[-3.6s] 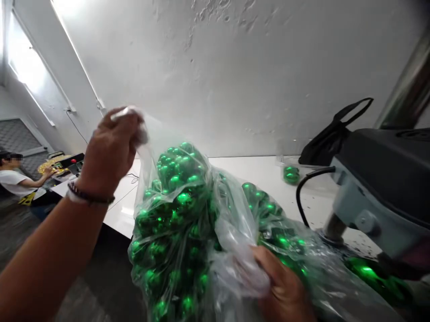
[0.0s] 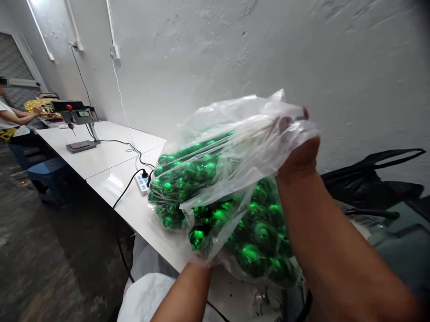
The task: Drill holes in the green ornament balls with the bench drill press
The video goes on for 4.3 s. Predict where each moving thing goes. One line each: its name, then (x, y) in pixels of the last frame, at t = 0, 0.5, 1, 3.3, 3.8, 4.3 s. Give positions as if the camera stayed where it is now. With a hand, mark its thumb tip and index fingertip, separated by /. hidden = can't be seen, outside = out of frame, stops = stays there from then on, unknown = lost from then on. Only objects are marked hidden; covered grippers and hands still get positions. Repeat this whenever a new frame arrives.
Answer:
open clear plastic bag of green balls: (249, 210) (241, 233) (245, 246) (222, 224) (228, 235) (227, 240)
right hand: (259, 122)/(254, 119) (255, 138)/(252, 139) (260, 163)/(265, 157) (235, 206)/(237, 202) unknown

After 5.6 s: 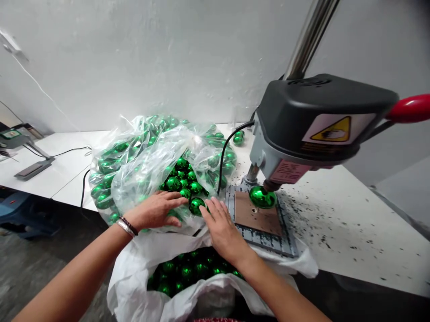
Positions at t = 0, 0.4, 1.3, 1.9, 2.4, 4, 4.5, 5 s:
open clear plastic bag of green balls: (171, 177) (178, 177) (181, 181) (181, 185) stops
left hand: (177, 219)/(185, 201) (185, 233)/(185, 233) (164, 146)/(163, 132) (186, 193)/(190, 196) (242, 209)/(235, 193) unknown
right hand: (208, 220)/(198, 206) (197, 197)/(190, 192) (207, 191)/(209, 181) (210, 168)/(205, 163) (279, 242)/(267, 231) (245, 202)/(256, 189) (252, 192)/(250, 190) (248, 199)/(251, 188)

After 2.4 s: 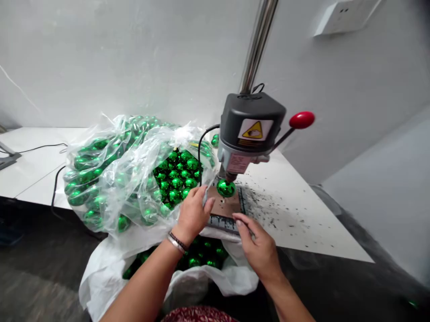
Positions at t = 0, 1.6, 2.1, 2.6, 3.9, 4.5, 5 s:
right hand: (236, 224)/(230, 217) (213, 194)/(224, 184) (219, 185)/(219, 184) (215, 191)/(220, 182) (214, 189)/(216, 185) (217, 193)/(230, 180) (209, 192)/(223, 186)

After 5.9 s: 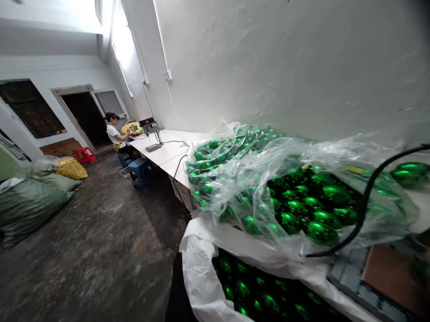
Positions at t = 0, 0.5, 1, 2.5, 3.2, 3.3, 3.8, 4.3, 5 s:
white sack of green balls: hidden hidden (278, 318) outside stops
shiny green ornament ball: hidden hidden hidden (325, 231) (406, 320) outside outside outside outside

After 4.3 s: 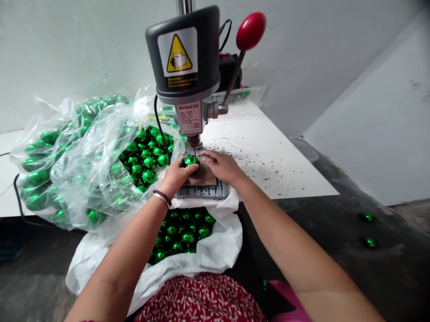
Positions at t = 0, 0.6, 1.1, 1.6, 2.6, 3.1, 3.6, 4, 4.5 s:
shiny green ornament ball: (191, 167) (196, 166) stops
drill press lever with red knob: (250, 33) (250, 33) (250, 33) (250, 33) (250, 33) (242, 42) (235, 50) (239, 60) (249, 73)
right hand: (203, 160)/(198, 156) (195, 163)/(194, 158) (207, 155)/(204, 154) (248, 47)/(240, 54) unknown

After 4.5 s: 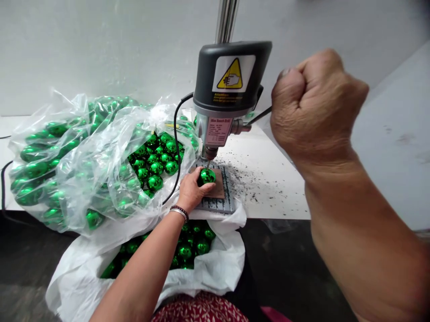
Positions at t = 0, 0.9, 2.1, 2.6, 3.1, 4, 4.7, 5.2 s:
shiny green ornament ball: (206, 178) (206, 177) (200, 189) (184, 215) hidden hidden hidden hidden
shiny green ornament ball: hidden hidden hidden hidden (159, 181) (195, 175) (204, 177) (206, 177)
drill press lever with red knob: (290, 98) (290, 131) (291, 96) (290, 102) (290, 101) (311, 83) (320, 85) (309, 99)
left hand: (213, 184)/(207, 172) (213, 184)/(206, 172) (205, 200)/(199, 182) (187, 226)/(184, 200) (160, 185)/(156, 179) (203, 180)/(194, 168) (210, 183)/(207, 169) unknown
right hand: (284, 69)/(280, 86) (285, 118)/(274, 126) (295, 61)/(283, 84) (295, 71)/(295, 90) (295, 72)/(279, 87) (294, 66)/(300, 83) (315, 66)/(299, 83) (293, 83)/(300, 102)

